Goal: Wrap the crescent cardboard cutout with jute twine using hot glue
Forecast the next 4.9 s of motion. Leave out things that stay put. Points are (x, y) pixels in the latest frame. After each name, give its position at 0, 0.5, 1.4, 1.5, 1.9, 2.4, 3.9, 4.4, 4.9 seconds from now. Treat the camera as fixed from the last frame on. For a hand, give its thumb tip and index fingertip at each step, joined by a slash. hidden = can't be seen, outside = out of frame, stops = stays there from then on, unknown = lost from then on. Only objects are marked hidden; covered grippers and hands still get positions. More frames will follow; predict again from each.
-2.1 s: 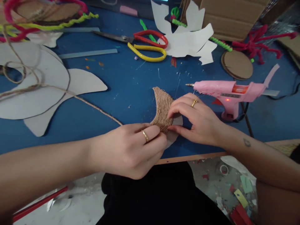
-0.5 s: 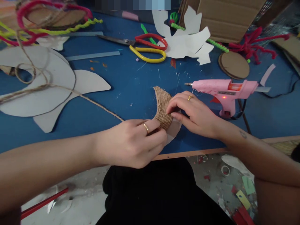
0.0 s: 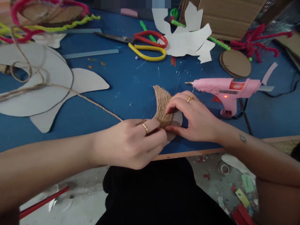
twine-covered cardboard crescent: (164, 112) (165, 113) (165, 110) (165, 110) (164, 110) (165, 112) (170, 117) stops
pink hot glue gun: (228, 91) (228, 91) (228, 91) (228, 91) (228, 91) (228, 91) (272, 102) (232, 133) (231, 138)
jute twine strand: (97, 105) (93, 103) (83, 99) (79, 102) (82, 97) (84, 99) (95, 90) (98, 97) (98, 97)
right hand: (165, 128)/(169, 116) (171, 118)/(169, 115) (175, 114)/(167, 106) (175, 113)/(167, 106) (173, 114)/(166, 106) (174, 112)/(164, 106) (235, 115)/(229, 110) (219, 144)/(221, 145) (216, 145)/(234, 151)

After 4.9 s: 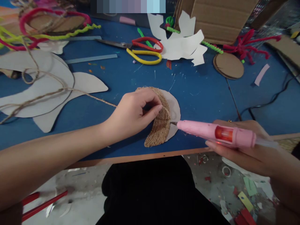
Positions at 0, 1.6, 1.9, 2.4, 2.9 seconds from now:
pink hot glue gun: (220, 134) (220, 147) (220, 141) (220, 143) (217, 155)
right hand: (209, 142)/(226, 148) (212, 152)/(229, 159) (212, 147)/(228, 154) (212, 152)/(229, 158) (213, 158)/(228, 166)

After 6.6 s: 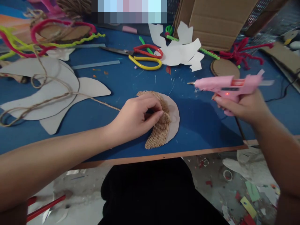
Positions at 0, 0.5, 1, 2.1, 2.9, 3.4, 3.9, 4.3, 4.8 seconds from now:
twine-covered cardboard crescent: (167, 119) (168, 118) (164, 115) stops
jute twine strand: (100, 102) (102, 102) (103, 111) (106, 117) (108, 119) (108, 120) (109, 120) (107, 119) (106, 120)
left hand: (162, 112)/(161, 115) (164, 121)/(164, 123) (160, 142)/(163, 141) (163, 151)/(166, 147) (163, 164)/(166, 154) (161, 166)/(164, 156) (159, 168)/(162, 159) stops

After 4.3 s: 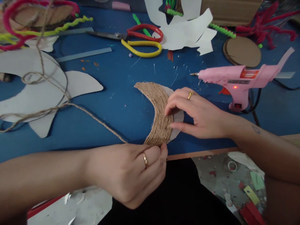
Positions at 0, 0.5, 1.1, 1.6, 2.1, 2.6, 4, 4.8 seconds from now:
twine-covered cardboard crescent: (165, 113) (164, 113) (164, 113) (164, 113) (164, 113) (165, 115) (167, 119) (161, 125)
jute twine strand: (98, 121) (99, 120) (100, 119) (99, 121) (98, 119) (95, 115) outside outside
left hand: (161, 170)/(164, 161) (161, 173)/(164, 162) (160, 171)/(164, 162) (158, 177)/(162, 165) (158, 170)/(161, 164) (163, 170)/(159, 164) (141, 132)/(146, 133) (138, 148)/(141, 143)
right hand: (170, 126)/(168, 118) (172, 119)/(168, 117) (173, 118)/(168, 117) (170, 122)/(167, 117) (165, 141)/(168, 118) (166, 141)/(168, 119) outside (142, 47)/(144, 35)

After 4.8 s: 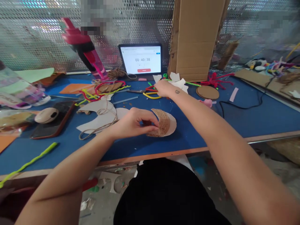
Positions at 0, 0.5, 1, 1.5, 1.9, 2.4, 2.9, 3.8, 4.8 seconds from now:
twine-covered cardboard crescent: (165, 123) (164, 126) (166, 126) (169, 125) (170, 124) (174, 107) (180, 106) (178, 141) (137, 150)
red and yellow handled scissors: (148, 92) (164, 97) (203, 108) (214, 118) (212, 123) (221, 109) (204, 101) (204, 121) (177, 153)
jute twine strand: (89, 133) (139, 143) (139, 143) (139, 143) (139, 143) (141, 114) (153, 100) (140, 96) (148, 112)
left hand: (158, 129)/(158, 129) (150, 124)/(152, 126) (157, 128)/(167, 130) (164, 133)/(170, 137) (168, 130)/(172, 135) (169, 110)/(171, 111) (156, 100)/(159, 101) (129, 87)/(120, 82) (141, 135)/(135, 132)

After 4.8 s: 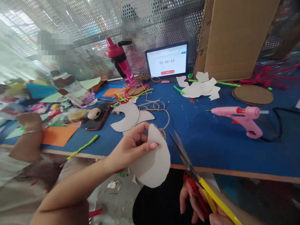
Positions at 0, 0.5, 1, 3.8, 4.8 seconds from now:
twine-covered cardboard crescent: (154, 160) (154, 164) (153, 165) (189, 133) (190, 140)
red and yellow handled scissors: (201, 171) (184, 183) (182, 182) (225, 135) (167, 94)
left hand: (159, 144)/(154, 138) (160, 149)/(152, 145) (160, 149)/(153, 144) (187, 154)/(195, 133) (147, 107)/(150, 105)

